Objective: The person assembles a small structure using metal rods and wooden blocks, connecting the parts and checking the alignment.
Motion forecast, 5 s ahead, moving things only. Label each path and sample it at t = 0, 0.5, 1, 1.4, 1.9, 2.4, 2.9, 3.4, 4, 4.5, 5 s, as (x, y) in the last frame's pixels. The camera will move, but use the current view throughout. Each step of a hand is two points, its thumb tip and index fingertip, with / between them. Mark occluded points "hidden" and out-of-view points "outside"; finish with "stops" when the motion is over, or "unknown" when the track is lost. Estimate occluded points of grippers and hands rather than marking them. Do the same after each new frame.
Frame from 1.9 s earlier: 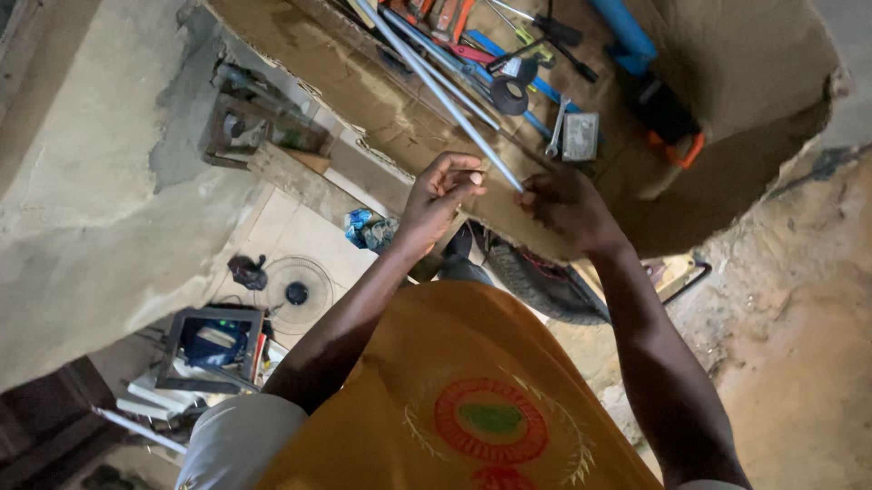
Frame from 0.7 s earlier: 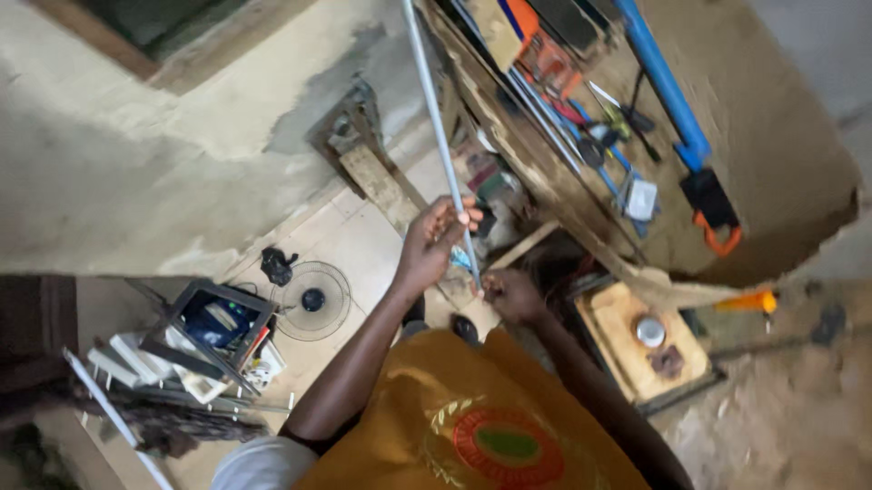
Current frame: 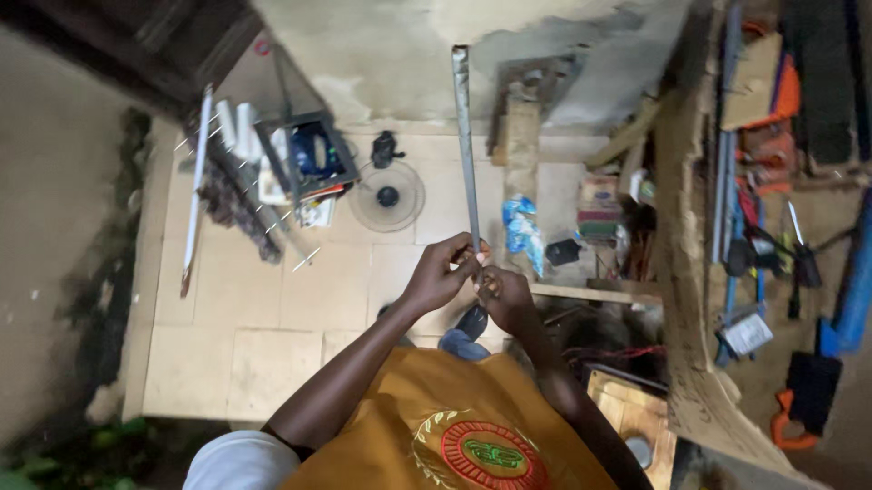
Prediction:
gray metal tube with flattened end: (467, 161) (255, 244) (68, 367) (9, 449) outside outside outside (12, 206) (123, 193) (176, 182) (195, 183)
left hand: (483, 257)/(486, 252) (325, 305)/(329, 296) (183, 382)/(188, 368) (141, 415)/(147, 401) (68, 389)/(71, 375) (8, 315)/(19, 306) (8, 275)/(15, 266) (85, 276)/(85, 269) (145, 267)/(144, 265) (174, 260)/(178, 259) (178, 262)/(181, 259)
right hand: (477, 285)/(478, 282) (355, 331)/(358, 327) (239, 387)/(240, 376) (220, 395)/(220, 382) (217, 352)/(213, 347) (200, 297)/(191, 292) (195, 301)/(179, 297) (191, 294)/(178, 286) (223, 271)/(222, 276) (235, 239)/(237, 242) (248, 231)/(248, 226)

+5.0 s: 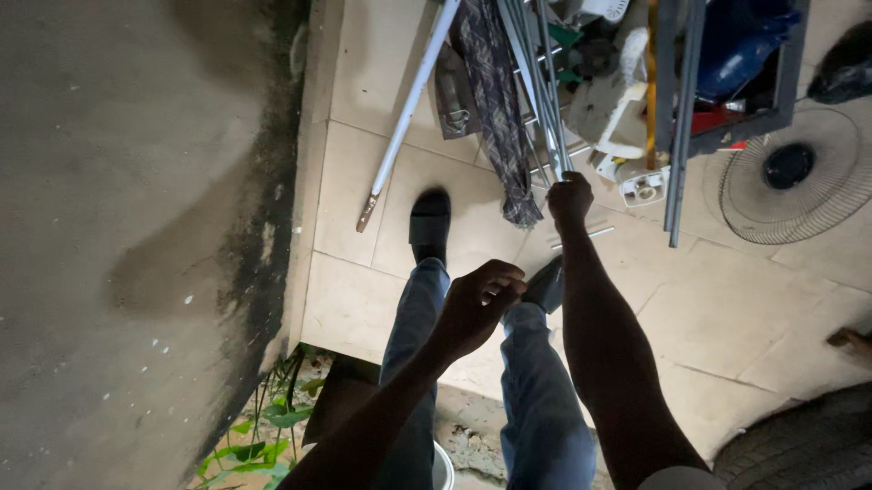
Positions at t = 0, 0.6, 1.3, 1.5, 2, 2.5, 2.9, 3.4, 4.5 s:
left hand: (517, 289)/(519, 278) (547, 342)/(552, 322) outside outside outside outside outside outside outside
right hand: (558, 185)/(561, 175) (539, 270)/(540, 254) outside outside outside outside outside outside unknown

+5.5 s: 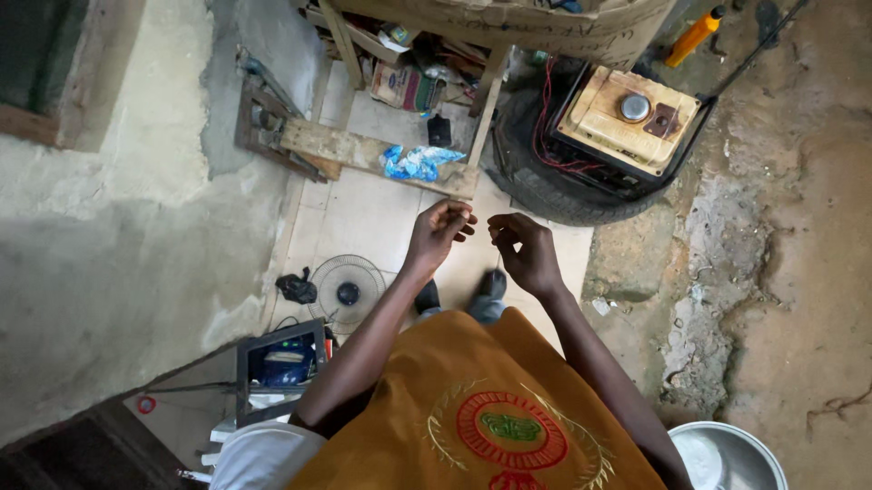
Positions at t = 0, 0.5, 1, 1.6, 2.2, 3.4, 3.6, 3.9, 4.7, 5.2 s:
left hand: (466, 213)/(470, 210) (456, 136)/(460, 132) (453, 73)/(457, 71) (444, 23)/(447, 19) outside outside outside outside outside outside
right hand: (496, 234)/(492, 223) (485, 152)/(479, 141) (485, 75)/(489, 68) outside outside (504, 1)/outside outside outside outside/(557, 4) (515, 39)/(532, 63)

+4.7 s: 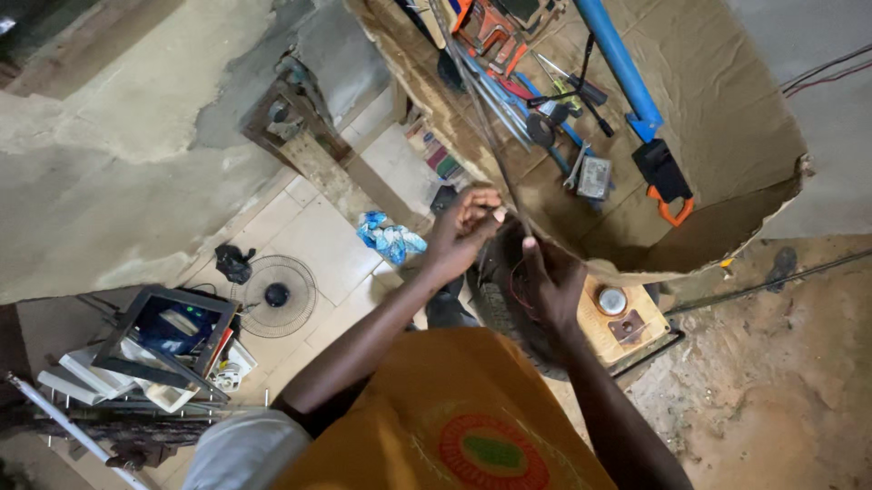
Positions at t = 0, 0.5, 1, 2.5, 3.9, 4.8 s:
thin rusty rebar rod: (471, 93) (407, 126) (295, 238) outside outside outside
left hand: (498, 218)/(497, 195) (465, 243)/(469, 219) (392, 300)/(369, 264) outside outside outside
right hand: (529, 242)/(536, 273) (489, 275)/(496, 300) (456, 324)/(470, 340) outside outside outside

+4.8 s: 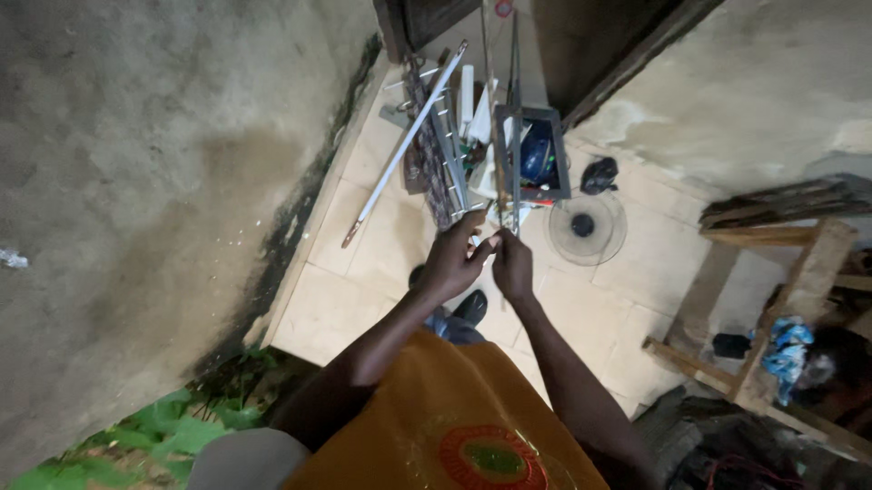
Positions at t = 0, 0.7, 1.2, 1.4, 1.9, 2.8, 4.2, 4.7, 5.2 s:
thin rusty rebar rod: (495, 143) (484, 197) (475, 215) (469, 204) (475, 179) stops
left hand: (495, 241)/(485, 213) (468, 242)/(465, 232) (452, 241)/(450, 236) (449, 247)/(448, 241) (437, 241)/(437, 236) (448, 238)/(447, 233) (558, 307)/(559, 303) (639, 413)/(641, 406) (706, 487)/(707, 480)
right hand: (496, 238)/(493, 238) (498, 232)/(491, 229) (479, 225)/(473, 222) (470, 212)/(467, 209) (473, 206)/(472, 198) (457, 227)/(463, 212) (573, 341)/(591, 325) (653, 452)/(672, 444) outside

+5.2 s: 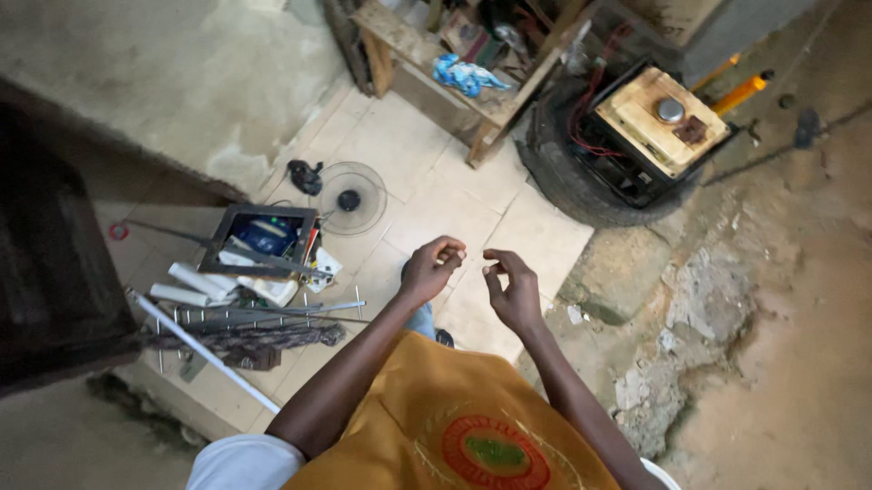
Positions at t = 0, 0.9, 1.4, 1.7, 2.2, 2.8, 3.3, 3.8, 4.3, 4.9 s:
left hand: (463, 255)/(463, 250) (479, 167)/(479, 163) (509, 105)/(511, 101) (520, 77)/(522, 72) (530, 15)/(531, 8) outside outside outside outside outside
right hand: (486, 268)/(487, 252) (502, 170)/(503, 154) (530, 102)/(531, 94) (547, 65)/(547, 52) outside outside outside outside outside outside

